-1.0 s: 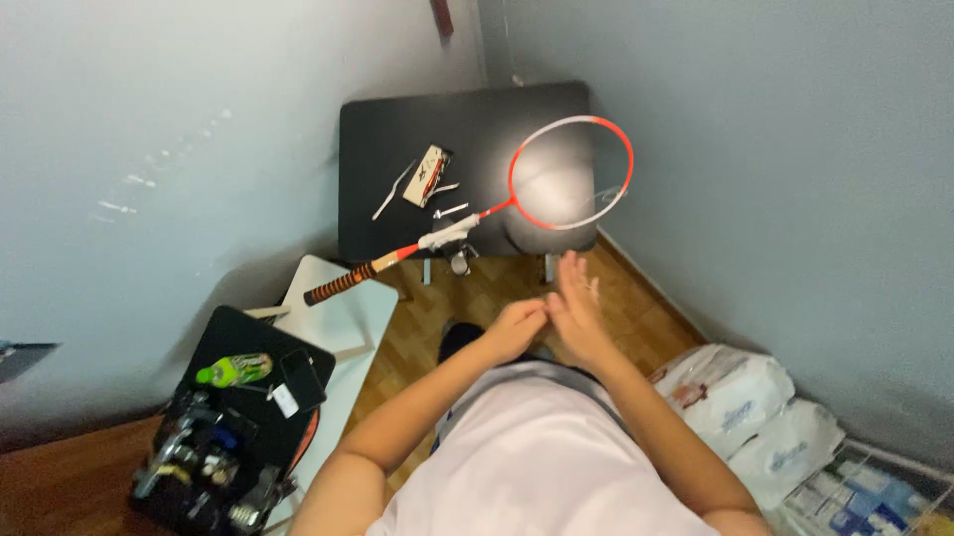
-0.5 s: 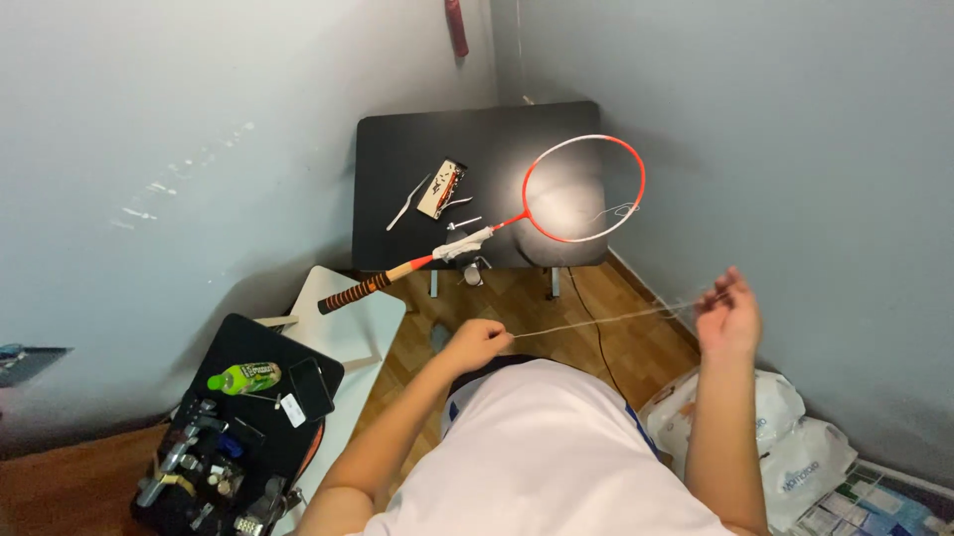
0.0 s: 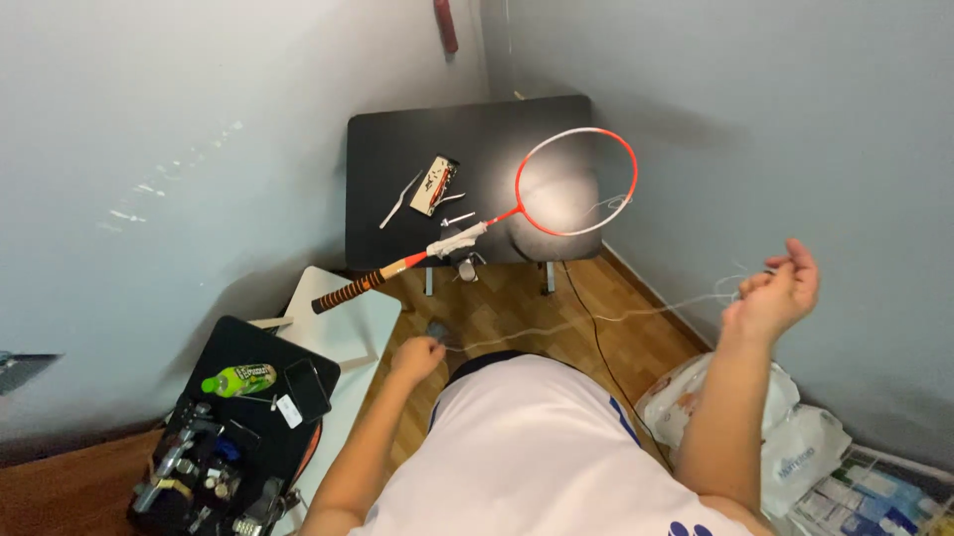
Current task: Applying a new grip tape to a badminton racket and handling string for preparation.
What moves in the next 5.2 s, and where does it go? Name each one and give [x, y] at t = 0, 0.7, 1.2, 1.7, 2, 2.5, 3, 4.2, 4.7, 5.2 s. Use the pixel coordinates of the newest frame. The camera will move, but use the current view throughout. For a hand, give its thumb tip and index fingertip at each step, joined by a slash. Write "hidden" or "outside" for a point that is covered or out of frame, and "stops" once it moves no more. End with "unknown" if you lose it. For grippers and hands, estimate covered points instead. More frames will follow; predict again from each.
thin white racket string: [593, 319] [564, 317] [538, 310] [535, 302] [539, 300] [539, 293] [535, 290] [546, 314] [554, 305] [553, 255]
left hand: [443, 347]/[439, 347] [554, 292]/[566, 293] [539, 252]/[548, 251] [490, 212]/[501, 216] [476, 200]/[491, 200] [466, 188]/[484, 179] [459, 185]/[481, 180] [544, 317]/[541, 336] [551, 309]/[547, 309] [544, 251]/[544, 255]
right hand: [788, 262]/[796, 241] [567, 314]/[577, 273] [546, 335]/[533, 304] [579, 365]/[569, 360] [605, 376]/[588, 368] [613, 367]/[598, 360] [611, 369]/[603, 372] [552, 313]/[552, 311] [559, 305]/[558, 308] [569, 294]/[566, 298]

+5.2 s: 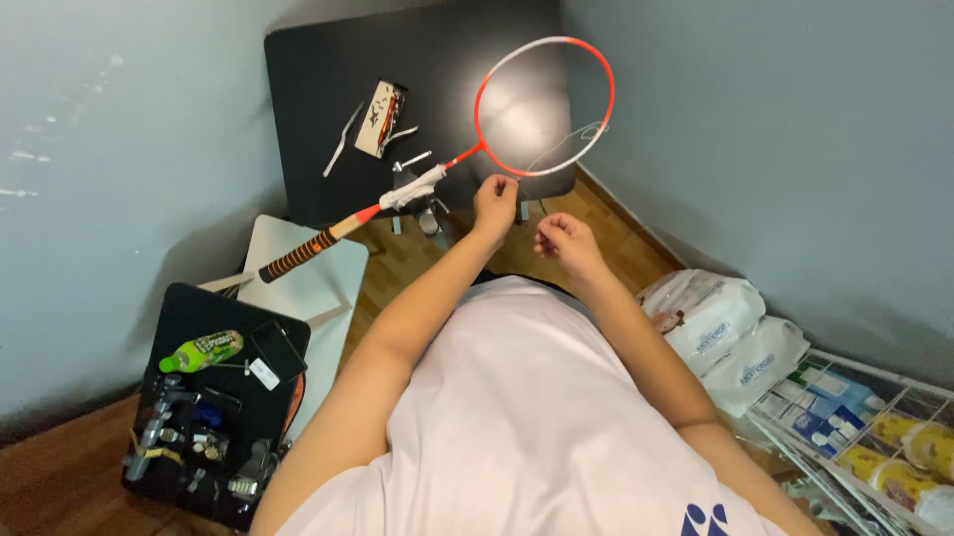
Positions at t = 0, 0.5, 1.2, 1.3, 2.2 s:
right hand: [544, 225]/[542, 229] [545, 237]/[543, 240] [547, 246]/[545, 249] stops

